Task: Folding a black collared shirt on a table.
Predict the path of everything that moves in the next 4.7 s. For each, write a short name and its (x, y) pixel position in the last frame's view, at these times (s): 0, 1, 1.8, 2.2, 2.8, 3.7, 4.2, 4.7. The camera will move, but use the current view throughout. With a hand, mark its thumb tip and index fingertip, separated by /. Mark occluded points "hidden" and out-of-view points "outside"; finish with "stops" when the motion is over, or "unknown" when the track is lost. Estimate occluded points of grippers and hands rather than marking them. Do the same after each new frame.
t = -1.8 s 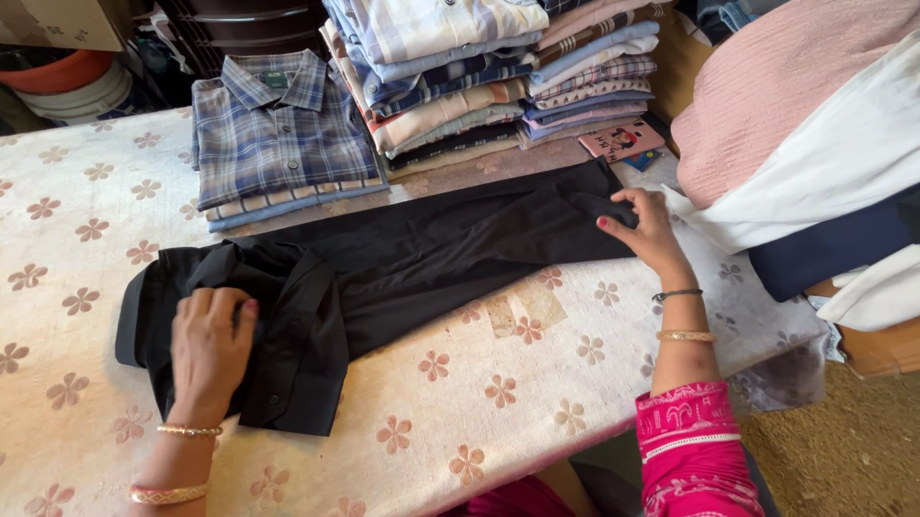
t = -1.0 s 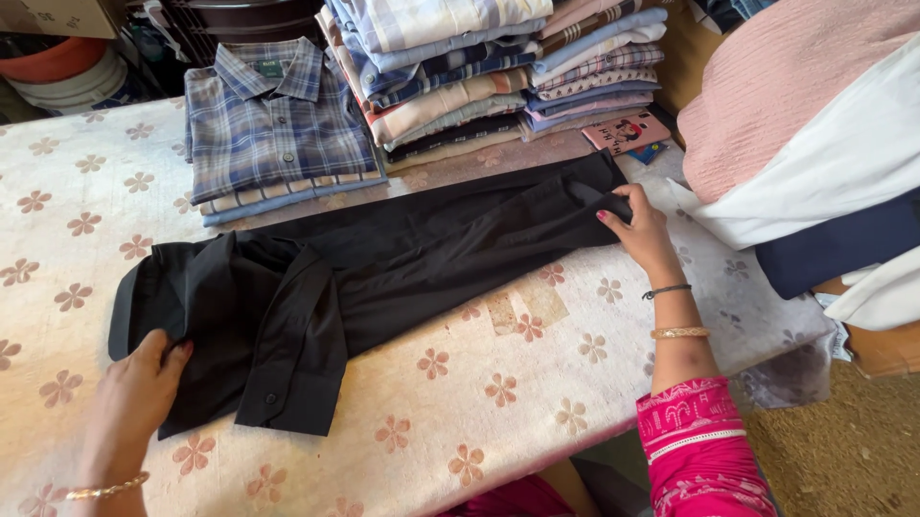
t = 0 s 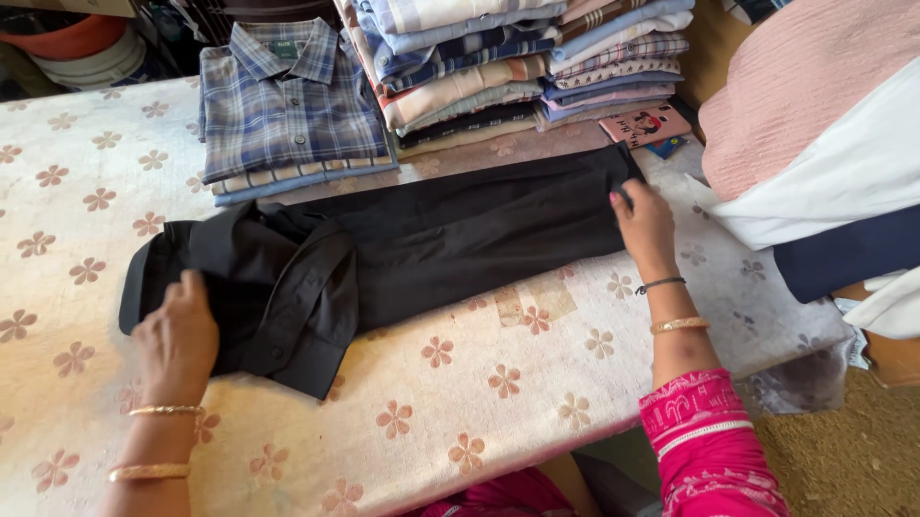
left hand: (192, 295)/(187, 294) (296, 289)/(301, 263) (217, 284)/(222, 271) (218, 284)/(214, 281) (249, 284)/(212, 276) (246, 313)/(232, 296) (215, 307)/(226, 301) (212, 304)/(223, 298)
right hand: (611, 198)/(622, 194) (601, 201)/(613, 197) (512, 253)/(503, 226) (350, 309)/(293, 276) (544, 77)/(541, 71) (496, 190)/(482, 158) (529, 144)/(531, 138) (506, 214)/(508, 191)

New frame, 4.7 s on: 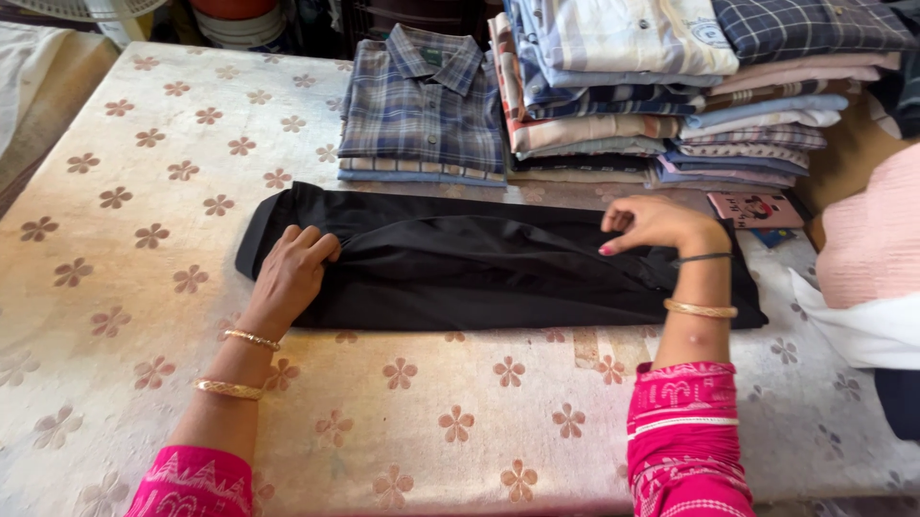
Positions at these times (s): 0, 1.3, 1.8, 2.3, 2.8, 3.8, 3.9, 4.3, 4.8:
left hand: (318, 257)/(331, 254) (324, 258)/(325, 266) (322, 259)/(325, 244) (329, 255)/(327, 243) (321, 258)/(330, 247) (375, 291)/(367, 284) (376, 290)/(370, 282) (391, 299)/(367, 293) (392, 305)/(364, 298)
right hand: (603, 251)/(608, 229) (478, 201)/(477, 190) (432, 263)/(434, 250) (441, 241)/(434, 233) (429, 265)/(426, 246) (453, 235)/(451, 213) (457, 225)/(458, 208) (454, 238)/(448, 226) (454, 236)/(472, 252)

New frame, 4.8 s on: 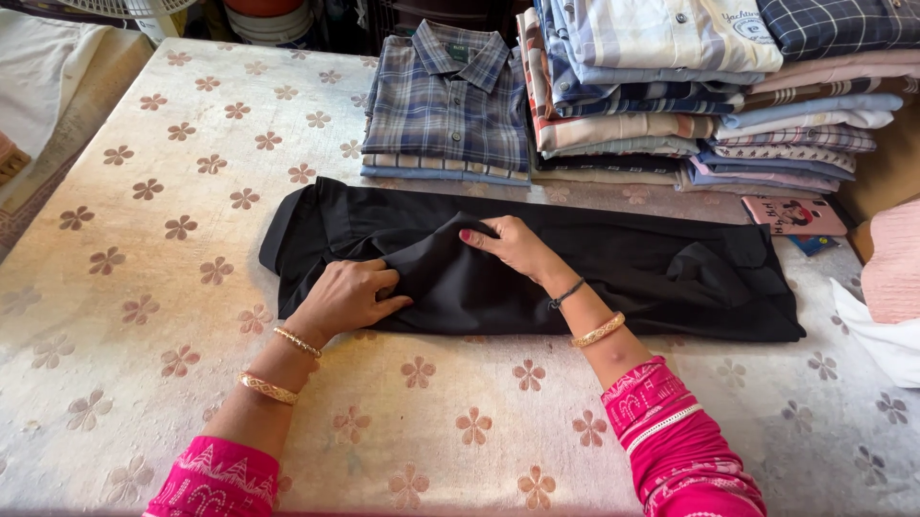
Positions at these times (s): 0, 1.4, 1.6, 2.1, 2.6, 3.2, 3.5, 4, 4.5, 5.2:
black collared shirt: (520, 270) (495, 272) (493, 269) (496, 268) (495, 269) (521, 273) (520, 268) (526, 270) stops
left hand: (408, 302)/(381, 294) (396, 297)/(427, 268) (397, 294)/(427, 268) (398, 291)/(426, 266) (394, 294)/(422, 269) (418, 243)/(407, 231) (461, 220)/(441, 216) (429, 200)/(415, 201) (374, 251)/(370, 244) (510, 279)/(507, 238)
right hand: (472, 234)/(489, 251) (687, 304)/(687, 263) (721, 315)/(720, 295) (720, 297)/(717, 276) (716, 246)/(728, 242) (729, 244)/(735, 240) (698, 246)/(726, 234) (723, 250)/(744, 249) (736, 248)/(747, 237) (638, 256)/(650, 224)

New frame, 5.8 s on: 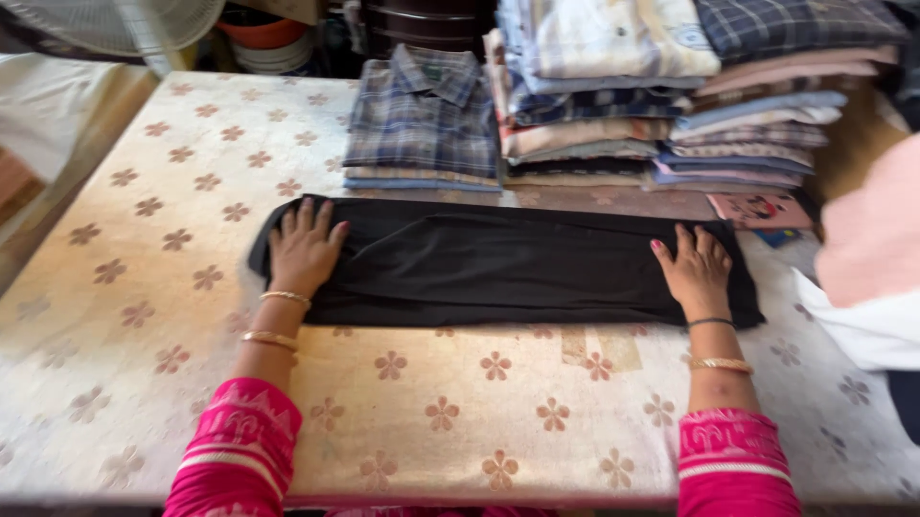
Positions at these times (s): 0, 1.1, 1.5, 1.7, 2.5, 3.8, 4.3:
black collared shirt: (500, 264) (474, 268) stops
left hand: (346, 225)/(326, 199) (482, 300)/(480, 260) (487, 327)/(490, 318) (491, 338)/(493, 332) (499, 345)/(493, 339) (449, 258)/(427, 218) (449, 258)/(426, 218)
right hand: (654, 244)/(682, 223) (658, 285)/(676, 271) (627, 320)/(629, 311) (635, 339)/(634, 330) (640, 307)/(645, 305) (696, 252)/(758, 236) (694, 253)/(724, 251)

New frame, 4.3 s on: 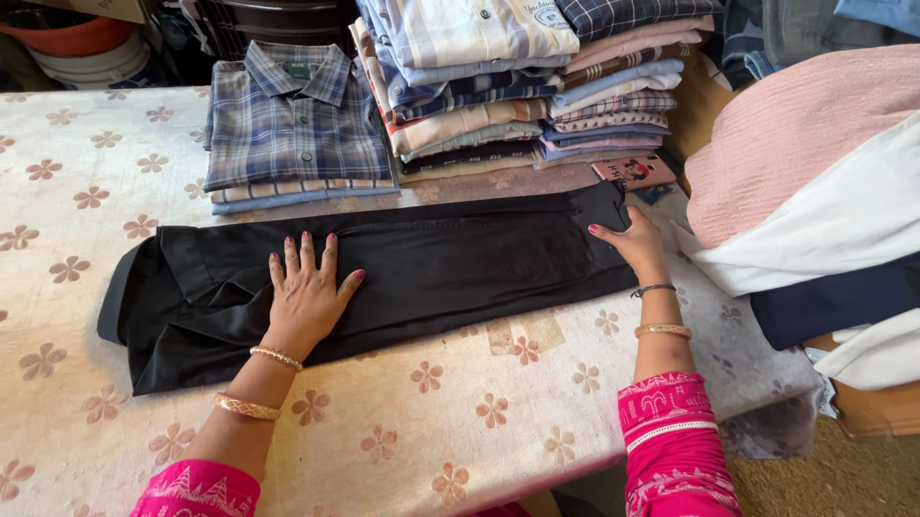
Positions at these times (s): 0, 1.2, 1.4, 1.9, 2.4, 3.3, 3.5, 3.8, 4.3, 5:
black collared shirt: (391, 276) (336, 293) (333, 295) (338, 291) (334, 290) (339, 286) (340, 286) (339, 287) (351, 281) (479, 270)
left hand: (361, 273)/(328, 233) (435, 353)/(445, 310) (433, 350)/(439, 314) (394, 290)/(385, 286) (370, 274)/(357, 246) (368, 282)/(369, 249) (369, 281)/(368, 249) (371, 280)/(366, 250) (376, 280)/(369, 249) (430, 334)/(437, 308)
right hand: (591, 228)/(615, 222) (456, 236)/(451, 228) (436, 255)/(429, 233) (466, 230)/(477, 204) (393, 293)/(399, 244) (455, 248)/(462, 213) (411, 285)/(415, 237) (415, 271)/(409, 246) (519, 240)/(539, 245) (632, 210)/(652, 187)

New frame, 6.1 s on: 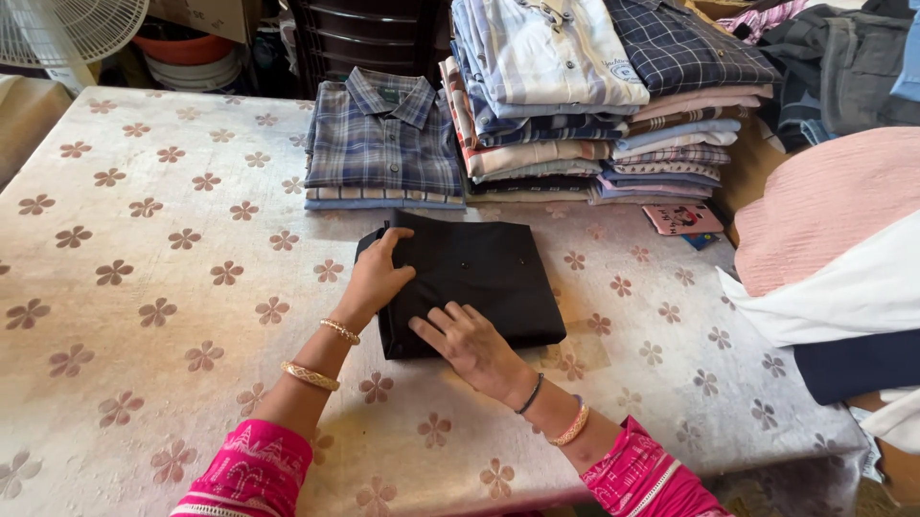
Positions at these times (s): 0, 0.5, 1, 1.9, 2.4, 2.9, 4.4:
black collared shirt: (463, 284) (455, 286) (455, 285) (451, 296) (456, 294) (468, 282) (476, 312)
left hand: (410, 268)/(407, 230) (466, 340)/(471, 279) (401, 334)/(420, 318) (496, 320)/(475, 274) (482, 308)/(457, 258) (485, 302)/(463, 300) (397, 265)/(394, 246)
right hand: (449, 342)/(414, 317) (509, 261)/(510, 260) (528, 344)/(522, 302) (475, 280)/(473, 255) (510, 262)/(532, 229) (521, 245)/(522, 228) (512, 272)/(522, 239)

